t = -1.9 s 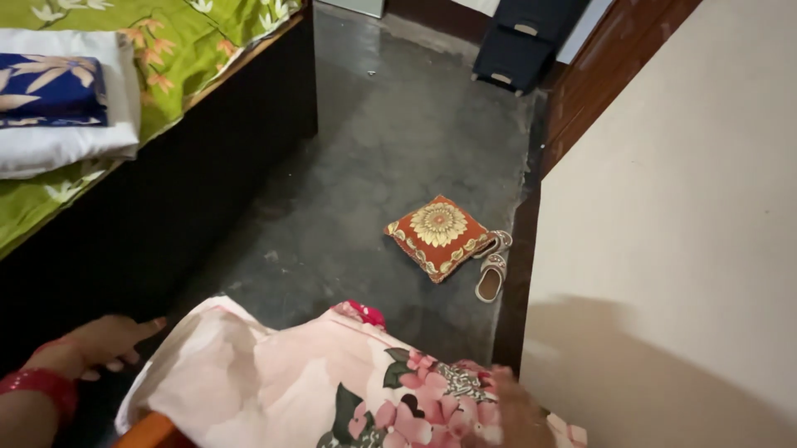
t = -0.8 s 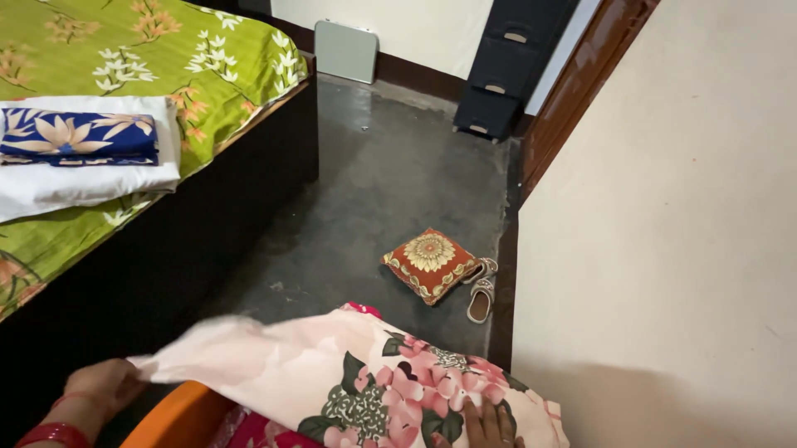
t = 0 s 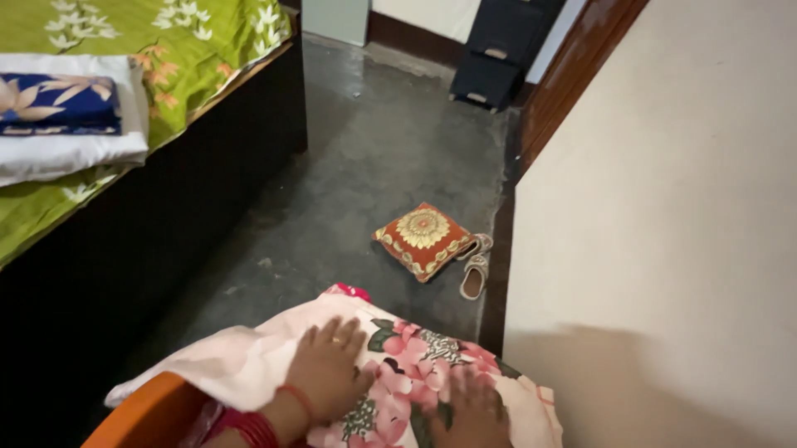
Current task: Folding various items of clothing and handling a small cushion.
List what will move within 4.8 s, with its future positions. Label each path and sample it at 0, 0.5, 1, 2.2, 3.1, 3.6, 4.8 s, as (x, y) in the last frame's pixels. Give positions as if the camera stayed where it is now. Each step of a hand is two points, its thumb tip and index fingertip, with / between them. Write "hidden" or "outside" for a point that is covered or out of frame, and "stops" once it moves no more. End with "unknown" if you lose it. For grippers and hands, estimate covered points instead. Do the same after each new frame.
pink floral cloth: (367, 373) (372, 385) (379, 380) (382, 379) (375, 378) (368, 382) (390, 367)
left hand: (373, 375)/(362, 336) (344, 334)/(333, 309) (365, 376)/(355, 329) (366, 389)/(368, 351) (352, 371)/(348, 327) (336, 373)/(336, 325) (364, 420)/(366, 399)
right hand: (409, 438)/(437, 388) (481, 421)/(504, 389) (442, 420)/(468, 370) (444, 424)/(458, 377) (397, 390)/(415, 368) (420, 403)/(433, 366) unknown

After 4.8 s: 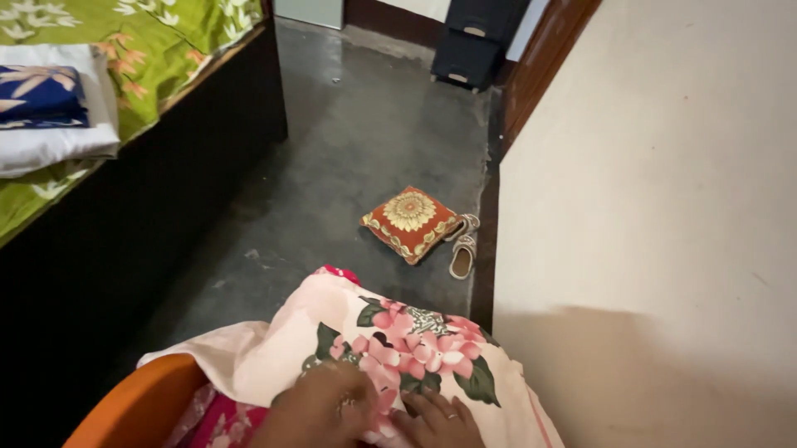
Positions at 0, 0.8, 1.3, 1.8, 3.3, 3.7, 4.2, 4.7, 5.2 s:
pink floral cloth: (361, 351) (374, 288) (369, 207) (366, 324) (329, 347) (318, 345) (333, 356) stops
left hand: (338, 405)/(340, 385) (412, 312)/(442, 240) (394, 119)/(436, 167) (336, 191)/(366, 212) (259, 359)/(238, 347) (270, 325)/(264, 301) (352, 361)/(352, 332) (350, 324)/(345, 300) (324, 282)/(302, 267)

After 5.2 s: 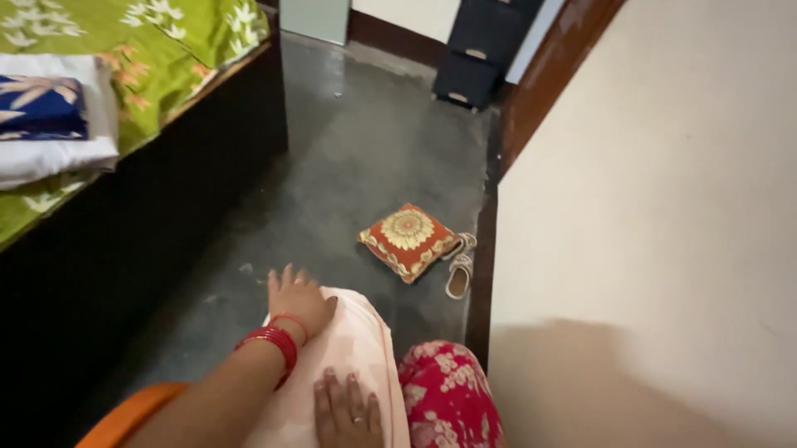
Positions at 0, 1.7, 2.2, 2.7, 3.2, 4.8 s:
pink floral cloth: (334, 373) (333, 369) (326, 366) (331, 373) (340, 386) (326, 403)
left hand: (335, 297)/(313, 280) (353, 337)/(348, 313) (252, 397)/(269, 360) (248, 434)/(281, 389) outside outside
right hand: (322, 398)/(324, 381) (364, 412)/(366, 396) unknown

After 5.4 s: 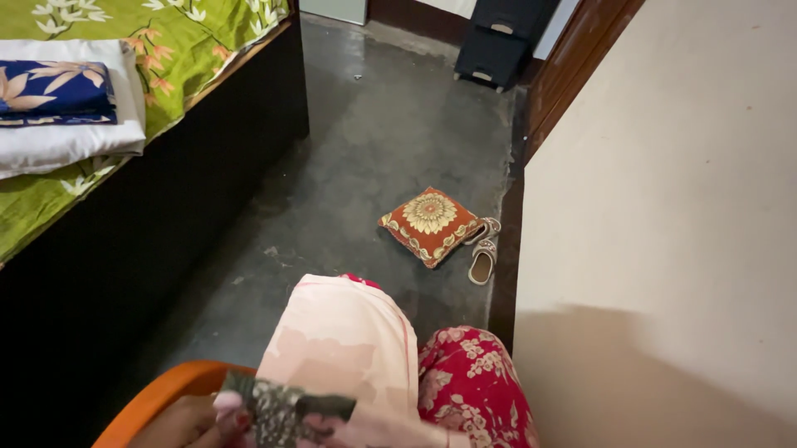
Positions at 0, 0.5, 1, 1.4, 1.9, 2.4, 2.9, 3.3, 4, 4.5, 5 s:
pink floral cloth: (339, 376) (339, 369) (330, 363) (336, 364) (342, 363) (339, 355) (343, 363) (344, 363) (342, 368) (340, 360) (343, 360)
left hand: (240, 424)/(242, 416) (258, 371)/(253, 394) (330, 409)/(329, 371) (326, 406)/(321, 350) (294, 356)/(274, 350) (282, 341)/(274, 332) (352, 415)/(351, 374) (350, 400)/(347, 350) (313, 353)/(309, 324) (300, 344)/(300, 330) (301, 335)/(321, 343)

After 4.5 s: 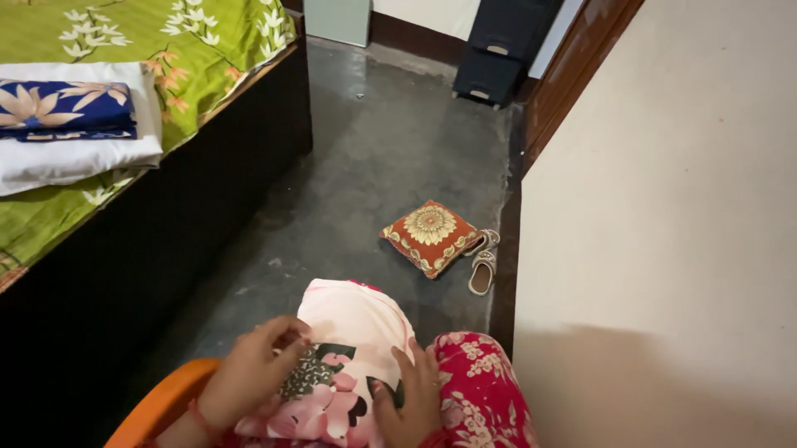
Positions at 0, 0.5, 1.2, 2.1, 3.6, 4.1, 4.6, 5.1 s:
left hand: (302, 344)/(303, 330) (303, 334)/(322, 344) (304, 337)/(307, 318) (292, 345)/(289, 331) (296, 348)/(278, 346) (295, 328)/(285, 328) (296, 338)/(290, 338) (298, 340)/(293, 338)
right hand: (379, 387)/(398, 351) (387, 384)/(394, 358) (386, 385)/(394, 359) (391, 385)/(406, 356) (392, 387)/(394, 361) (392, 388)/(396, 363) (401, 383)/(408, 370) (406, 386)/(412, 375)

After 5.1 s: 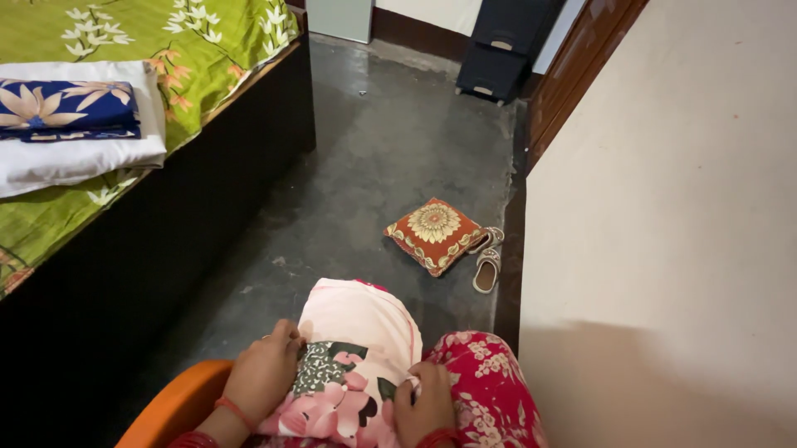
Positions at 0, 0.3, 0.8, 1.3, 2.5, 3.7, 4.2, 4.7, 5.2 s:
left hand: (297, 340)/(292, 338) (293, 336)/(290, 339) (294, 341)/(287, 341) (296, 345)/(289, 320) (316, 347)/(293, 335) (334, 354)/(314, 325) (296, 347)/(294, 328) (305, 342)/(309, 329) (295, 345)/(300, 340)
right hand: (407, 384)/(412, 373) (419, 378)/(423, 363) (407, 383)/(411, 361) (402, 387)/(402, 365) (378, 394)/(400, 360) stops

